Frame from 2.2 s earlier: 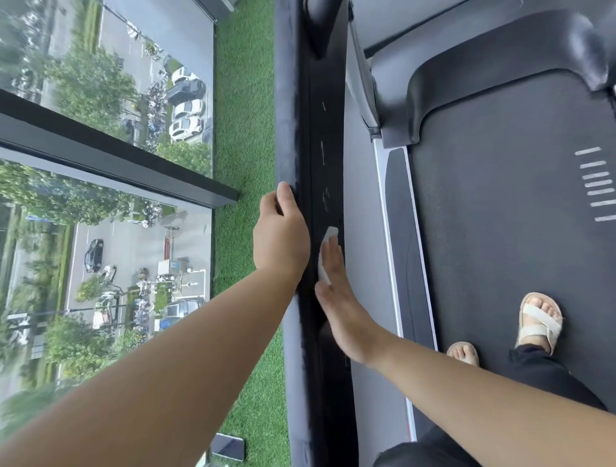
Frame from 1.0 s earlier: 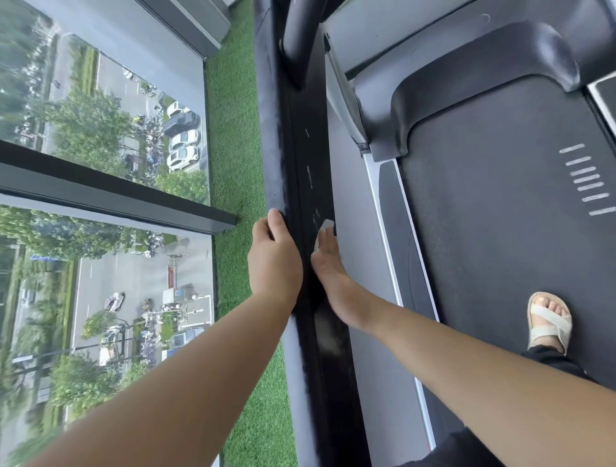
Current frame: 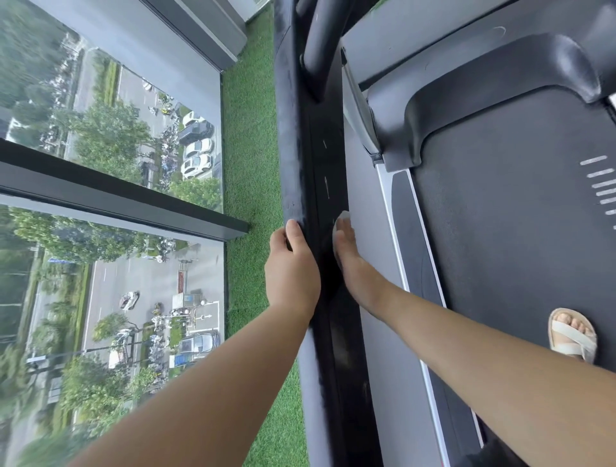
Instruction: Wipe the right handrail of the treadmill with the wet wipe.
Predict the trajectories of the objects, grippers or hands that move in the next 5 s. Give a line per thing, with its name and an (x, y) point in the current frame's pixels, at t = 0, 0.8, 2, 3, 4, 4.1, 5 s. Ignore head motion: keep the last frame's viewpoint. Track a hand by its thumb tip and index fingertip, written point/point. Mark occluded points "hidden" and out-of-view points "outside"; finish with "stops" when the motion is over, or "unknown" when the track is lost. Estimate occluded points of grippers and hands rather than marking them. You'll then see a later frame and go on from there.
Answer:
white wet wipe: (340, 229) (329, 214) (335, 207) (325, 174) (324, 160) (324, 158) (338, 153)
left hand: (288, 220)/(295, 224) (288, 223)/(298, 225) (288, 219)/(298, 231) (290, 148)/(276, 148) stops
right hand: (332, 225)/(335, 214) (321, 230)/(330, 207) (320, 190)/(333, 182) (314, 193)/(326, 168) unknown

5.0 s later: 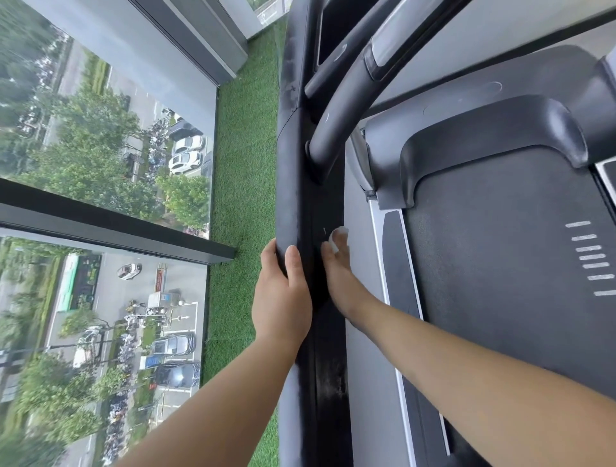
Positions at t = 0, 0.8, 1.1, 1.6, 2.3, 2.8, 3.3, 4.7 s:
white wet wipe: (338, 239) (344, 235) (338, 220) (327, 217) (330, 204) (324, 198) (335, 183) (354, 162)
left hand: (289, 246)/(276, 233) (288, 247)/(276, 233) (289, 246)/(275, 233) (289, 244)/(279, 238) (297, 189)/(272, 177) (296, 190)/(272, 176) (297, 190)/(272, 177) (349, 137)/(343, 138)
right hand: (318, 237)/(333, 221) (322, 226)/(334, 220) (319, 220)/(330, 206) (307, 226)/(322, 204) (312, 209)/(333, 189) (306, 212)/(324, 183) (323, 187)/(335, 174) (341, 135)/(343, 139)

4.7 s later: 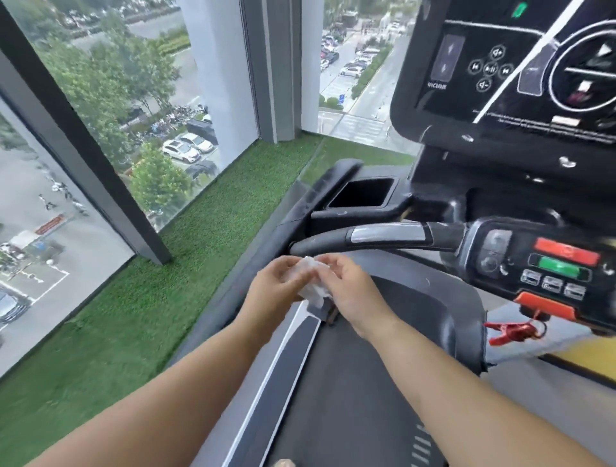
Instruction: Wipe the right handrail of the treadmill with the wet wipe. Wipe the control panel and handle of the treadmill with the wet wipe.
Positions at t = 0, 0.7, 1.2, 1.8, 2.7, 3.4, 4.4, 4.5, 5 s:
white wet wipe: (310, 279) (313, 243) (311, 240) (304, 242) (328, 232) (323, 230) (340, 228) (340, 227) (353, 227)
left hand: (315, 267)/(313, 264) (313, 250)/(316, 236) (317, 255)/(320, 241) (320, 248)/(322, 236) (334, 240)/(339, 231) (352, 232)/(351, 233) (364, 235)/(360, 226) (363, 233)/(357, 229) (397, 244)/(383, 223)
right hand: (312, 262)/(312, 263) (327, 237)/(331, 226) (334, 246)/(338, 232) (346, 249)/(348, 223) (344, 248)/(351, 226) (372, 249)/(372, 212) (399, 245)/(400, 219) (409, 245)/(409, 211) (427, 247)/(431, 224)

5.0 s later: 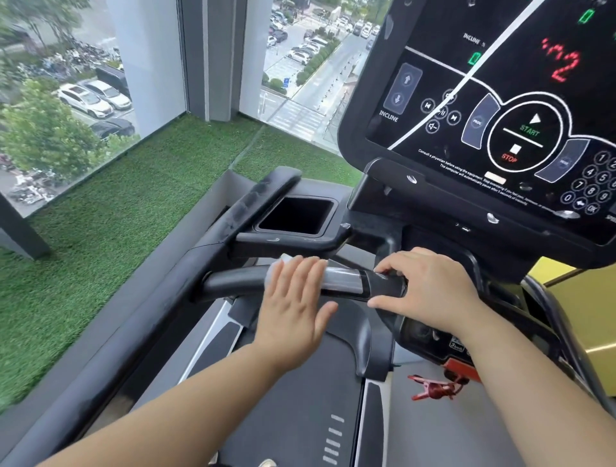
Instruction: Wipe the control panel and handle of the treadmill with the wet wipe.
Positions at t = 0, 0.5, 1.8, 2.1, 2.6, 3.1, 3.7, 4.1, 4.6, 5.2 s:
white wet wipe: (285, 265) (324, 263) hidden hidden hidden (394, 279) (371, 271) (369, 273) (361, 272) (368, 268)
left hand: (333, 292)/(319, 262) (366, 295)/(351, 270) (396, 292)/(382, 272) (371, 281)/(367, 271) (396, 273)/(393, 277) (389, 283)/(391, 273) (371, 275)/(372, 264) (372, 298)/(387, 279) (354, 300)/(379, 280) (378, 294)/(395, 272)
right hand: (364, 300)/(370, 271) (365, 297)/(375, 258) (382, 300)/(392, 266) (383, 300)/(393, 267) (387, 300)/(397, 265) (389, 301)/(401, 263) (391, 301)/(403, 262) (404, 280)/(410, 260) (410, 276)/(405, 271) (410, 275)/(407, 272)

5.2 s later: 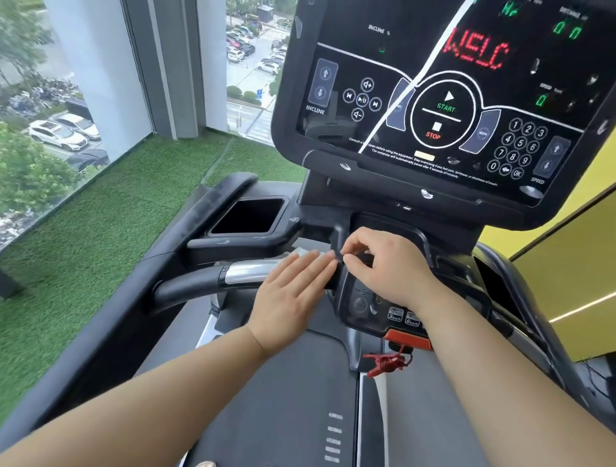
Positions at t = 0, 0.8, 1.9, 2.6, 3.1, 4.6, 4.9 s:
white wet wipe: (306, 255) (302, 253) (242, 264) (209, 234) (215, 246) (238, 250) (239, 252)
left hand: (318, 278)/(333, 255) (322, 289)/(329, 255) (236, 258)/(246, 262) (218, 236)/(229, 228) (214, 248)/(226, 229) (252, 233)/(256, 242) (254, 232)/(258, 242)
right hand: (345, 256)/(343, 254) (344, 255)/(344, 257) (251, 269)/(265, 264) (261, 238)/(263, 231) (275, 242)/(273, 225) (301, 236)/(304, 213) (299, 236)/(304, 213)

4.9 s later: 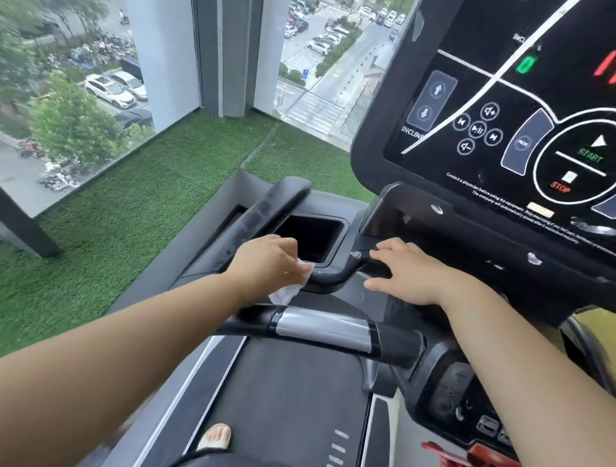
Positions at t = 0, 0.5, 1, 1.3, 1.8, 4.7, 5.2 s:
white wet wipe: (291, 287) (311, 290) (314, 290) (308, 290) (335, 287) (356, 248) (355, 245)
left hand: (313, 268)/(313, 277) (331, 274)/(329, 279) (338, 274)/(334, 281) (338, 275)/(331, 273) (354, 263)/(344, 262) (359, 257)/(373, 236) (367, 266)/(373, 240)
right hand: (362, 279)/(367, 247) (361, 274)/(368, 247) (362, 272)/(366, 248) (364, 272)/(367, 248) (382, 277)/(384, 246) (391, 280)/(392, 252) (413, 275)/(413, 251)

